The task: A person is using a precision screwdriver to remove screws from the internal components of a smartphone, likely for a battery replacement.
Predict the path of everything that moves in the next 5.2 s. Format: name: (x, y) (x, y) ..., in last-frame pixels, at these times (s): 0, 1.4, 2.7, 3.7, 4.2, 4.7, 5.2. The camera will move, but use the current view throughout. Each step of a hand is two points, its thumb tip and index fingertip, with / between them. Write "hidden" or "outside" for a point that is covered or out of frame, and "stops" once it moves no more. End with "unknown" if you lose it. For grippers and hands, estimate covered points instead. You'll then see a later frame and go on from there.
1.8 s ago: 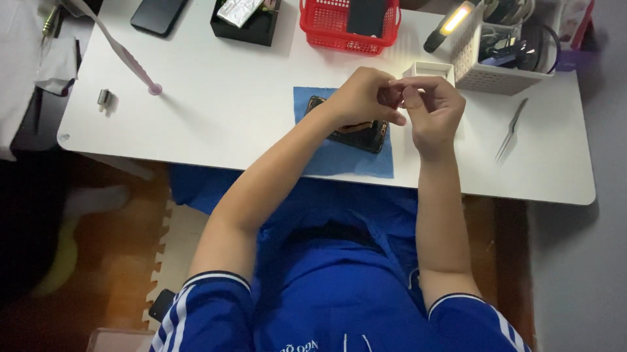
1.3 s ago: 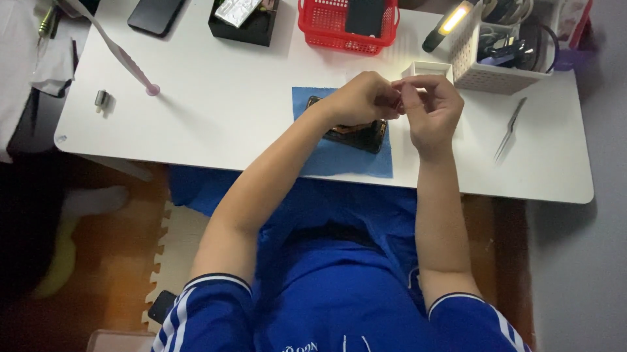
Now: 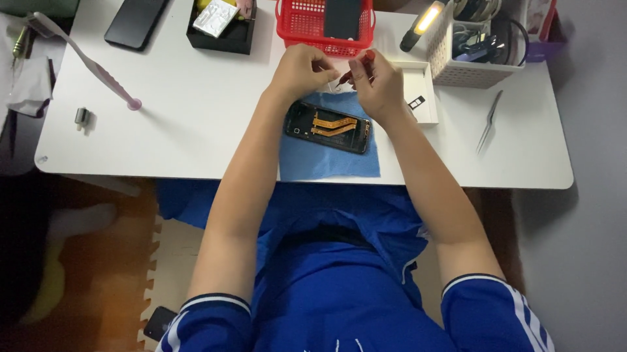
red precision screwdriver: (354, 70) (361, 69) (369, 65) stops
left hand: (339, 74)/(333, 75) (333, 76)/(341, 69) (347, 95)/(338, 86) (353, 93)/(341, 85) stops
right hand: (351, 62)/(353, 68) (359, 57)/(361, 68) (371, 51)/(369, 62) stops

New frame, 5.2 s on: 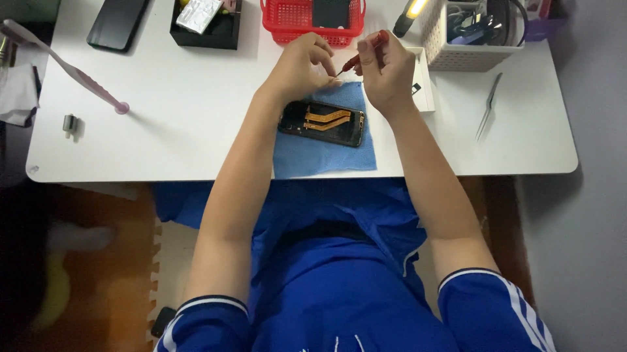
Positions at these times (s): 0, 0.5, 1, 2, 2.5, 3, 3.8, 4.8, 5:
red precision screwdriver: (361, 55) (366, 51) (370, 48) (377, 53) (384, 118) (388, 126) (382, 127) (373, 123) (375, 123)
left hand: (342, 85)/(335, 77) (346, 76)/(338, 72) (350, 72)/(340, 73) (345, 37)/(342, 26) (338, 154)/(342, 145) (339, 156)/(343, 143) (339, 156)/(343, 143) (365, 142)/(369, 134) (368, 143)/(368, 129)
right hand: (361, 42)/(361, 53) (371, 37)/(367, 46) (374, 36)/(370, 45) (383, 37)/(378, 50) (393, 110)/(381, 115) (398, 122)/(385, 123) (387, 124)/(378, 126) (373, 116)/(378, 112) (375, 116)/(379, 110)

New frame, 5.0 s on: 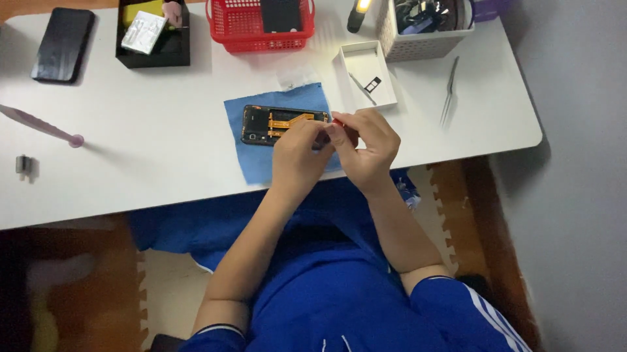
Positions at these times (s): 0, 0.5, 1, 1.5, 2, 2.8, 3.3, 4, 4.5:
left hand: (334, 144)/(331, 131) (333, 145)/(336, 133) (335, 149)/(342, 140) (342, 150)/(333, 127) (336, 143)/(331, 128) (335, 145)/(331, 129) (335, 141)/(335, 122) (332, 146)/(338, 122) (321, 154)/(313, 119)
right hand: (330, 119)/(333, 113) (328, 119)/(330, 114) (327, 124)/(328, 119) (328, 116)/(330, 111) (332, 117)/(328, 112) (332, 119)/(327, 114) (330, 120)/(324, 113) (331, 127)/(324, 120) (316, 119)/(327, 125)

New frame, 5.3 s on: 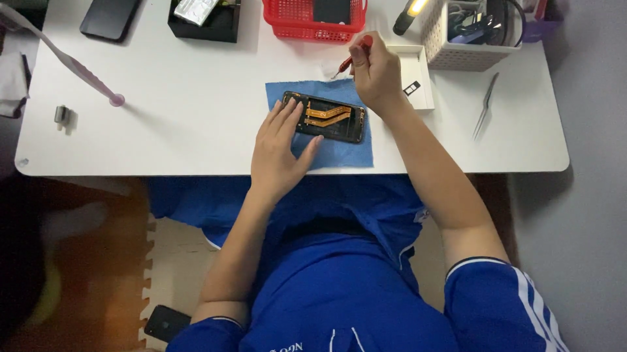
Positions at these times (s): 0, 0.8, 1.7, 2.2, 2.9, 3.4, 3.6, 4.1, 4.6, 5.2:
red precision screwdriver: (353, 58) (357, 59) (361, 105) (363, 123) (364, 126) (363, 128) (363, 128) (356, 136) (366, 130) (378, 122)
left hand: (318, 137)/(301, 105) (316, 137)/(302, 107) (316, 137)/(310, 118) (334, 146)/(329, 134) (331, 144)/(327, 138) (333, 145)/(329, 139) (332, 145)/(329, 141) (328, 148)/(327, 146) (336, 153)/(326, 138) (340, 154)/(333, 141)
right hand: (354, 47)/(352, 50) (360, 48)/(360, 52) (388, 86)/(372, 94) (391, 109)/(373, 115) (392, 114)/(374, 119) (386, 115)/(370, 122) (385, 116)/(369, 122) (371, 127)/(358, 133) (381, 121)/(367, 127) (389, 110)/(378, 116)

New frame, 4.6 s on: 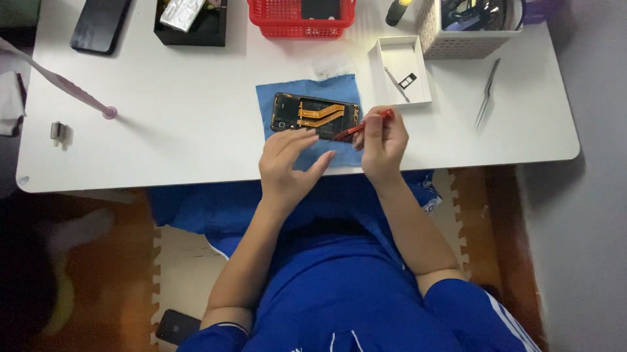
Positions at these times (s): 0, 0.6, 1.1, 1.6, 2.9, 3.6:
red precision screwdriver: (361, 126) (373, 117) (367, 119) (362, 115) (358, 118) (355, 119)
left hand: (331, 152)/(319, 137) (336, 152)/(328, 139) (334, 153)/(328, 142) (343, 140)/(343, 122) (350, 134)/(358, 134) (353, 133)/(359, 127)
right hand: (375, 116)/(362, 123) (383, 104)/(373, 111) (373, 108)/(368, 116) (346, 108)/(350, 114) (344, 108)/(342, 97) (348, 107)/(343, 96)

